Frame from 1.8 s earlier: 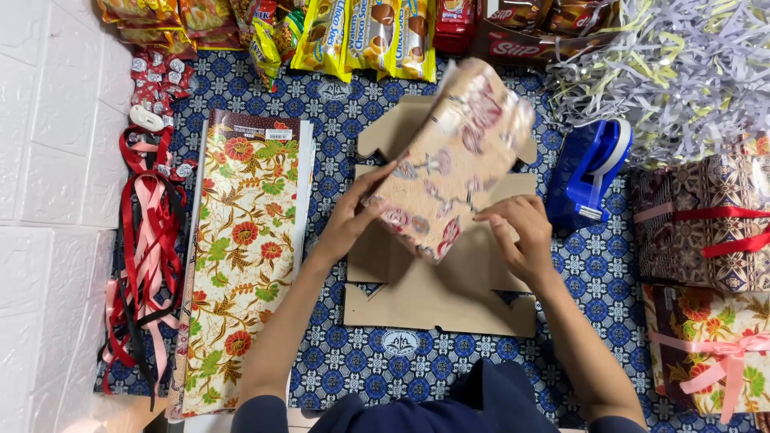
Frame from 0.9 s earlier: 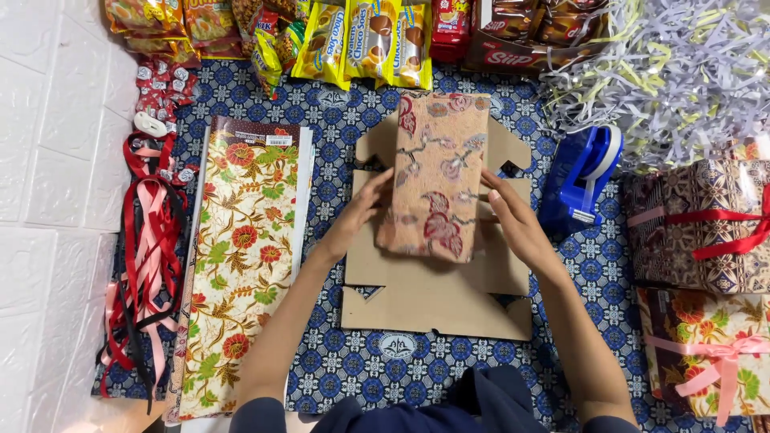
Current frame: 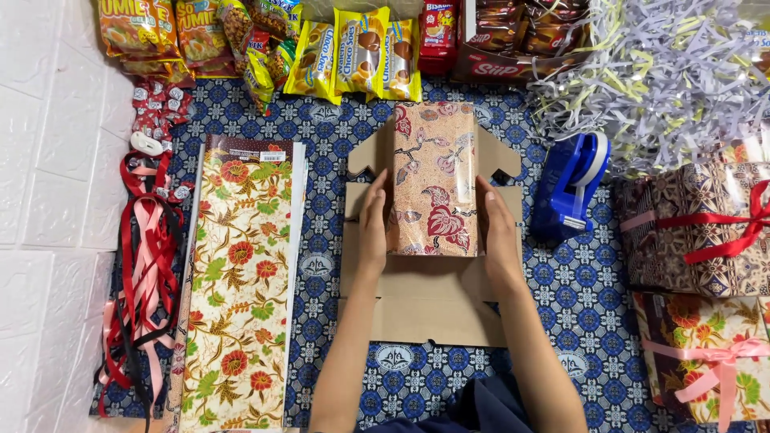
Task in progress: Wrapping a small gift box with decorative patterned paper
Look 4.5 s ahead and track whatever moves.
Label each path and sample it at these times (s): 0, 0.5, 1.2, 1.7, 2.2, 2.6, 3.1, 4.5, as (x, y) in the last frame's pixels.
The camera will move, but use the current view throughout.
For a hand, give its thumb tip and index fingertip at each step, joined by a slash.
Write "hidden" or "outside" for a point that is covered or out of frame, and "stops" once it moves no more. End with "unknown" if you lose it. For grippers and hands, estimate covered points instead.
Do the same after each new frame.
left hand: (380, 188)/(384, 169) (402, 210)/(396, 173) (345, 205)/(374, 197) (388, 206)/(390, 212) (410, 205)/(393, 180) (404, 208)/(399, 181) (402, 213)/(400, 182) (385, 207)/(407, 186)
right hand: (486, 191)/(474, 171) (487, 208)/(483, 167) (516, 205)/(489, 198) (492, 207)/(478, 201) (466, 216)/(479, 202) (465, 213)/(470, 189) (475, 214)/(469, 195) (391, 240)/(406, 219)

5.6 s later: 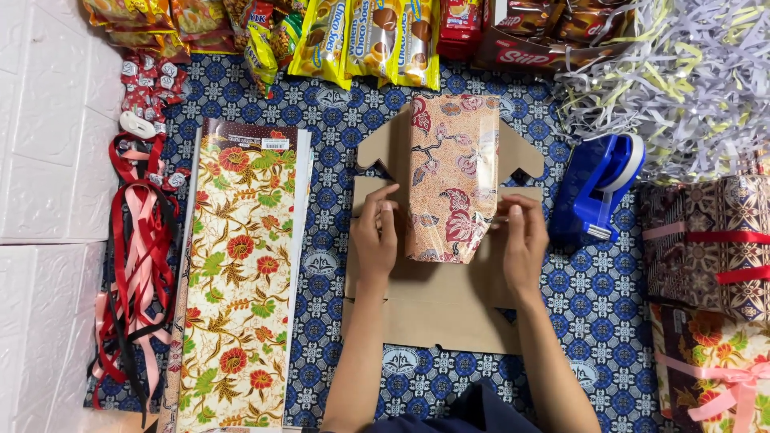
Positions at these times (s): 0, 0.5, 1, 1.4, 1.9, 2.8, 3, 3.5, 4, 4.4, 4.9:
left hand: (385, 206)/(396, 187) (407, 210)/(401, 181) (419, 212)/(417, 178) (422, 218)/(419, 179) (428, 214)/(417, 181) (417, 210)/(420, 186) (416, 210)/(420, 186) (419, 209)/(420, 184) (419, 212)/(419, 185) (372, 202)/(375, 178) (410, 218)/(431, 174)
right hand: (519, 205)/(504, 198) (503, 216)/(501, 199) (485, 223)/(500, 198) (483, 222)/(500, 198) (482, 220)/(501, 196) (490, 215)/(503, 196) (490, 214)/(502, 197) (495, 214)/(490, 213) (492, 213)/(488, 216) (525, 216)/(531, 204) (488, 220)/(476, 191)

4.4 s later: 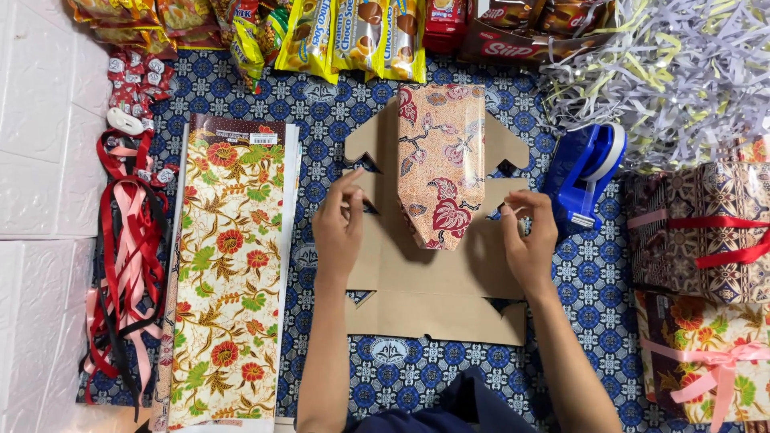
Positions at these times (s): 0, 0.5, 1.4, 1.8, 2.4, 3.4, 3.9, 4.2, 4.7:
gift box in peach floral wrapping paper: (440, 159) (438, 162) (439, 153) (440, 152) (441, 152) (445, 155) (443, 255) (444, 270) (444, 265)
left hand: (358, 193)/(360, 169) (397, 209)/(416, 165) (408, 197)/(437, 203) (413, 208)/(433, 208) (417, 222)/(414, 207) (423, 223)/(427, 212) (427, 289)/(433, 272) (419, 316)/(425, 283) (412, 257)/(428, 250)
right hand: (509, 205)/(514, 193) (473, 209)/(460, 181) (469, 195)/(436, 205) (466, 202)/(441, 211) (466, 210)/(440, 210) (443, 244)/(447, 214) (464, 288)/(459, 280) (469, 295)/(455, 288) (469, 267)/(468, 256)

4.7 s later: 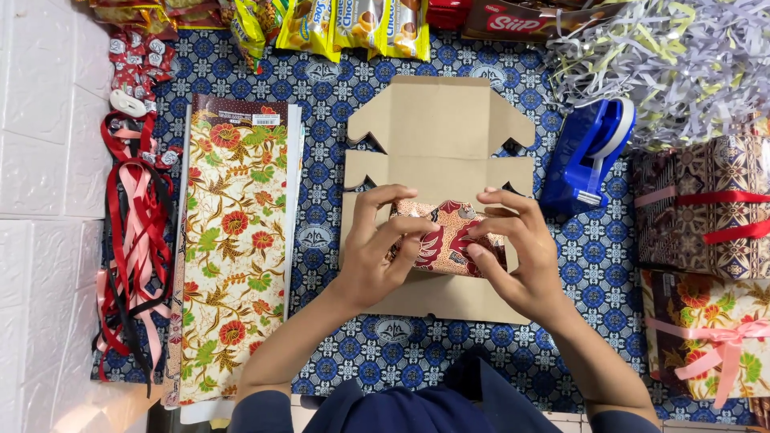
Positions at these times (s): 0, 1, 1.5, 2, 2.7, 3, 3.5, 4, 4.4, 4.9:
left hand: (416, 230)/(432, 224) (421, 276)/(414, 223) (406, 262)/(405, 244) (410, 269)/(422, 253) (415, 259)/(408, 250) (416, 255)/(409, 255) (410, 255)/(407, 247) (406, 254)/(405, 249) (412, 261)/(407, 244) (414, 256)/(411, 251)
right hand: (473, 242)/(473, 230) (498, 271)/(497, 210) (494, 268)/(497, 235) (479, 273)/(481, 256) (485, 270)/(474, 250) (492, 256)/(477, 248) (483, 262)/(478, 246) stops

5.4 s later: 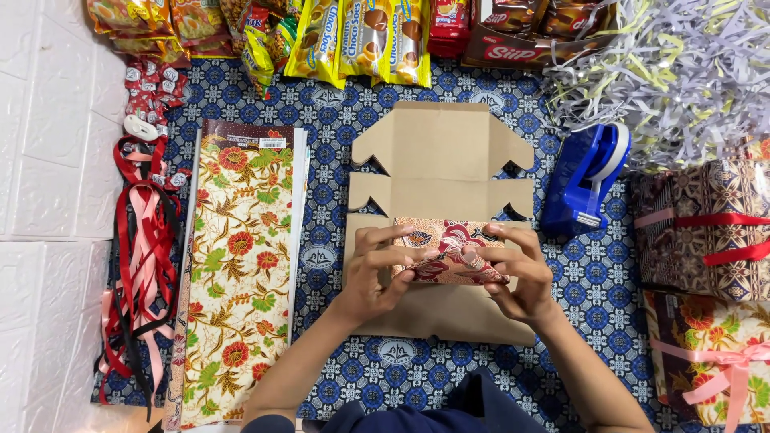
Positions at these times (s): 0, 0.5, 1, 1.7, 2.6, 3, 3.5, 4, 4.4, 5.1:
left hand: (412, 273)/(411, 264) (407, 266)/(419, 262) (402, 260)/(429, 247) (398, 262)/(437, 237) (431, 252)/(441, 218) (443, 256)/(439, 219) (444, 306)/(440, 228) (454, 301)/(445, 224) (461, 294)/(451, 218) (412, 247)/(430, 201)
right hand: (486, 290)/(494, 269) (487, 280)/(473, 269) (485, 274)/(465, 257) (490, 267)/(460, 227) (471, 258)/(457, 220) (446, 288)/(455, 223) (446, 299)/(455, 231) (451, 296)/(458, 228) (462, 290)/(464, 222) (511, 249)/(480, 202)

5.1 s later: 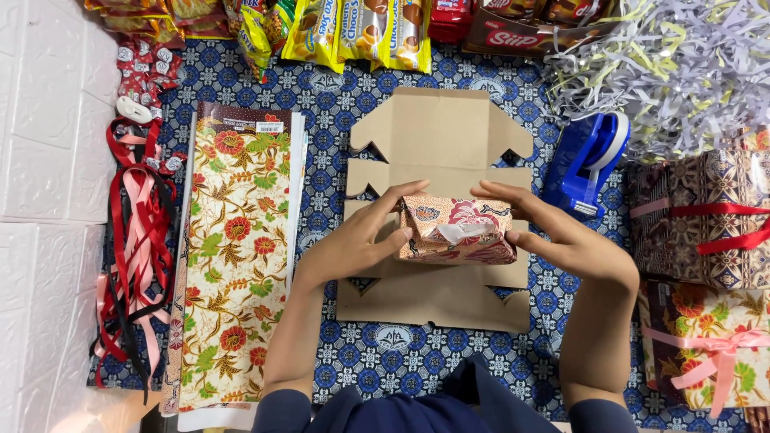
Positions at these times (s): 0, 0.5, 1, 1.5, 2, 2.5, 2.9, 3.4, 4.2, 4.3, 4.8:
left hand: (412, 231)/(429, 185) (412, 228)/(407, 183) (420, 271)/(420, 245) (415, 259)/(416, 248) (422, 255)/(414, 251) (416, 249)/(415, 235) (413, 248)/(432, 248) (437, 260)/(436, 231) (435, 262)/(403, 230) (437, 268)/(403, 233) (421, 245)/(405, 243)
right hand: (510, 234)/(479, 188) (518, 230)/(525, 196) (489, 271)/(497, 244) (477, 260)/(483, 247) (476, 265)/(491, 251) (472, 265)/(507, 232) (474, 267)/(499, 249) (480, 260)/(467, 251) stops

